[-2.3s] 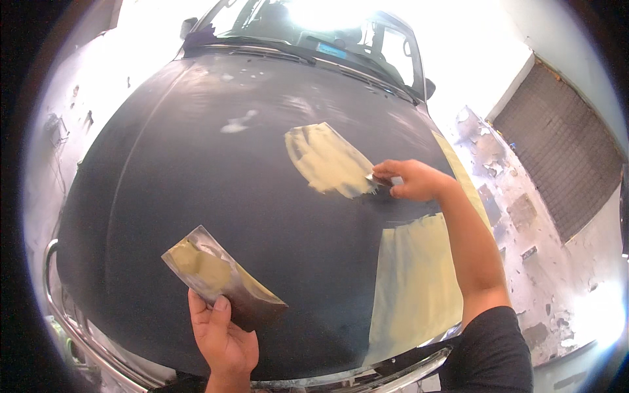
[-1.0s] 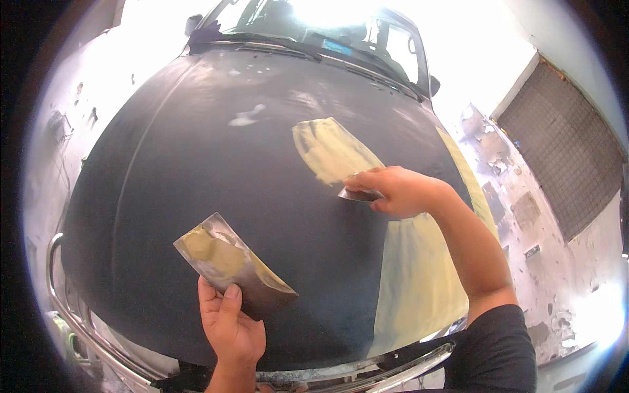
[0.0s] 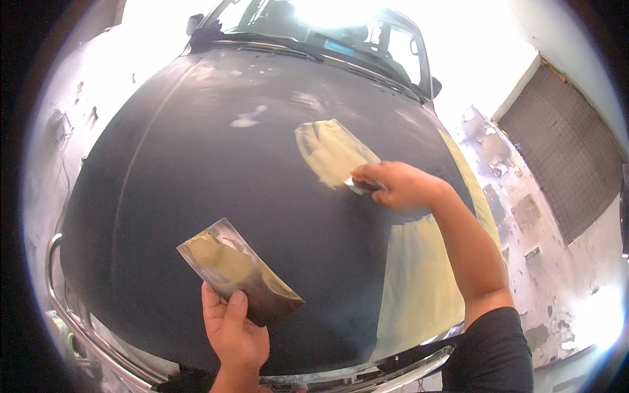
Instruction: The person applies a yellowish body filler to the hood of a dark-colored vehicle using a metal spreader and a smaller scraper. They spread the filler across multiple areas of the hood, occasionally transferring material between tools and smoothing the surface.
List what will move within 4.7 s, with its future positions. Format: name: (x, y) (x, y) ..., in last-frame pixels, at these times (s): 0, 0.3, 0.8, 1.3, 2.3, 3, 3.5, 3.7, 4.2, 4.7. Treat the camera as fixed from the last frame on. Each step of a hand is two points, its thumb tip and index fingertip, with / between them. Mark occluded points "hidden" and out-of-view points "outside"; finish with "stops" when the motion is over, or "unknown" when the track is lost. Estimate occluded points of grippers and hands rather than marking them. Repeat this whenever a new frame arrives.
large metal filler plate: (239, 270) (238, 269) (243, 267) (289, 292) outside hidden hidden hidden hidden hidden
smaller metal scraper: (364, 185) (400, 183) (384, 200) (385, 313) outside hidden hidden hidden hidden hidden
left hand: (238, 295)/(225, 263) (237, 292)/(225, 261) (241, 290)/(230, 261) (286, 313)/(278, 281) outside unknown
right hand: (383, 195)/(357, 175) (409, 195)/(391, 172) (399, 213)/(384, 189) (390, 347)/(398, 309) outside/(344, 373) unknown

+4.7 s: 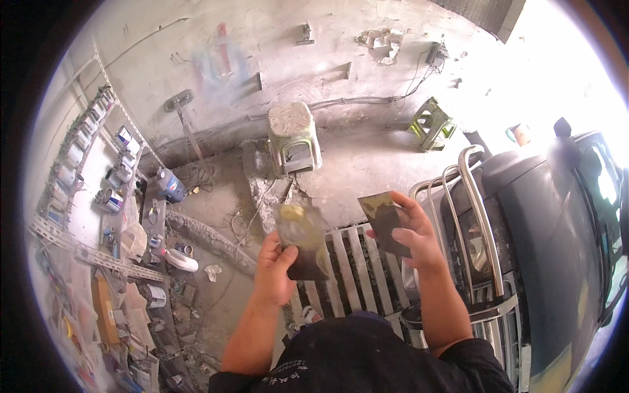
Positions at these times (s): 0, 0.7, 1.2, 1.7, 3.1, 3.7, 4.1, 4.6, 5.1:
large metal filler plate: (303, 242) (286, 152) (318, 120) (320, 101) (383, 93) (421, 102) (446, 102) (464, 103) (467, 127)
smaller metal scraper: (387, 224) (339, 168) (355, 144) (353, 123) (412, 98) (433, 109) (450, 107) (459, 105) (453, 119)
left hand: (297, 251)/(296, 227) (283, 154)/(279, 146) (312, 120)/(312, 114) (314, 102)/(318, 99) (393, 89)/(390, 93) (425, 95)/(425, 97) (446, 97)/(449, 99) (462, 98)/(464, 102) (432, 110)/(434, 108)
right hand: (396, 231)/(390, 195) (344, 173)/(344, 154) (359, 136)/(366, 131) (360, 119)/(376, 112) (416, 98)/(428, 99) (435, 113)/(450, 114) (450, 108)/(461, 112) (457, 105)/(467, 109) (462, 122)/(470, 131)

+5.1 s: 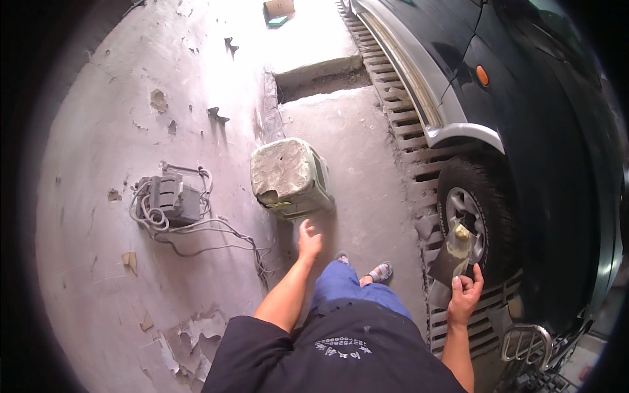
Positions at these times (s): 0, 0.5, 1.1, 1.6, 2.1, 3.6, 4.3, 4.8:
large metal filler plate: (453, 253) (436, 269) (402, 269) (396, 298) (390, 343) (478, 333) (535, 337) (609, 279)
smaller metal scraper: (440, 293) (425, 301) (393, 294) (380, 322) (370, 356) (445, 355) (505, 354) (586, 292)
green plastic stool with chipped seat: (290, 178) (290, 178) (287, 175) (387, 181) (434, 242) (448, 252) stops
left hand: (316, 233)/(306, 221) (271, 225)/(286, 226) (269, 194)/(277, 189) (354, 177)/(365, 178) (399, 231)/(409, 236) (409, 225)/(400, 225) (491, 252)/(500, 227) (548, 179)/(548, 181)
right hand: (456, 279)/(475, 266) (439, 287)/(456, 276) (404, 284)/(420, 277) (395, 315)/(409, 313) (383, 355)/(392, 359) (462, 353)/(478, 349) (518, 358)/(528, 360) (598, 296)/(605, 303)

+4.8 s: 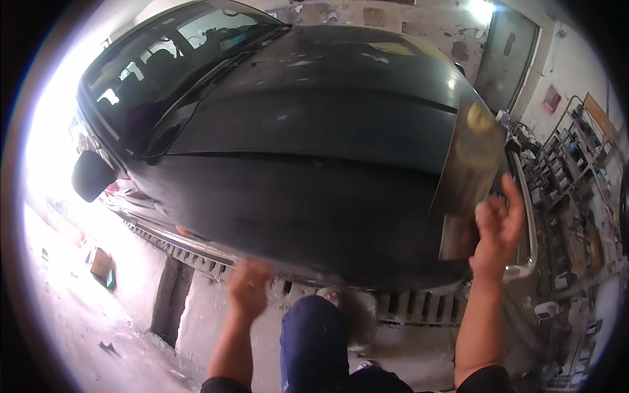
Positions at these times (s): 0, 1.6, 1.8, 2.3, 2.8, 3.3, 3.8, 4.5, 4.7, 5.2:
large metal filler plate: (470, 159) (305, 13) outside outside outside (228, 101) (252, 125) (287, 78) (420, 85) (315, 77)
smaller metal scraper: (458, 238) outside outside outside outside (461, 48) (463, 84) (466, 86) (502, 81) (491, 62)
left hand: (261, 268)/(262, 270) (296, 13)/(293, 16) outside/(283, 1) outside outside/(268, 2) (217, 100)/(219, 100) (242, 124)/(241, 121) (279, 78)/(277, 76) (411, 92)/(411, 92) (307, 78)/(309, 77)
right hand: (482, 207)/(505, 178) outside outside outside outside (469, 34)/(467, 49) (470, 68)/(470, 82) (470, 68)/(473, 85) (510, 59)/(513, 76) (497, 42)/(501, 59)

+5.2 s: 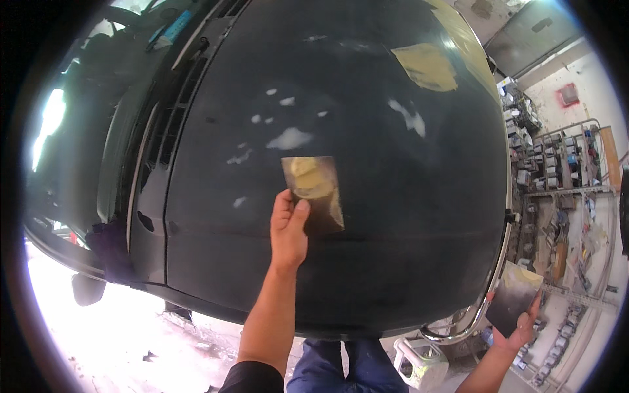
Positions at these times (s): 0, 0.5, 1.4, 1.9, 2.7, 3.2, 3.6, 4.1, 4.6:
large metal filler plate: (314, 195) (338, 182) (409, 238) (374, 242) (262, 79) (228, 79) (235, 79) stops
smaller metal scraper: (513, 299) (517, 306) (513, 302) (509, 295) (487, 255) (394, 61) (332, 30) (309, 33) (324, 42)
left hand: (304, 202)/(304, 189) (327, 191)/(325, 178) (389, 251)/(388, 236) (356, 247)/(358, 235) (248, 85)/(248, 74) (218, 87)/(216, 79) (224, 87)/(223, 80) stops
right hand: (524, 318)/(533, 275) (527, 326)/(535, 282) (524, 324)/(532, 281) (521, 314)/(528, 267) (492, 272)/(500, 230) (416, 77)/(389, 51) (349, 31)/(324, 27) (327, 31)/(303, 33) (343, 40)/(319, 42)

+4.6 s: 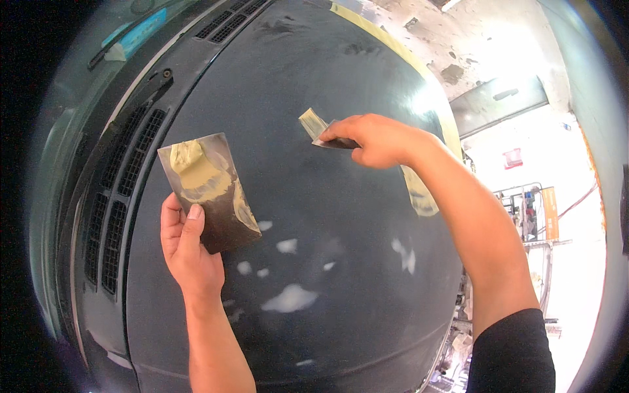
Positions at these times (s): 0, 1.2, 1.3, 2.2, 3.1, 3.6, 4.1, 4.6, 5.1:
smaller metal scraper: (336, 142) (353, 177) (358, 154) (380, 165) (332, 120) (393, 157) (414, 188) (307, 120) (359, 156)
right hand: (363, 151)/(328, 138) (383, 183)/(346, 168) (381, 164)/(343, 146) (399, 173)/(369, 161) (353, 122)/(320, 116) (409, 166)/(382, 152) (427, 197)/(404, 177) (332, 124)/(298, 113) (379, 163)/(348, 150)

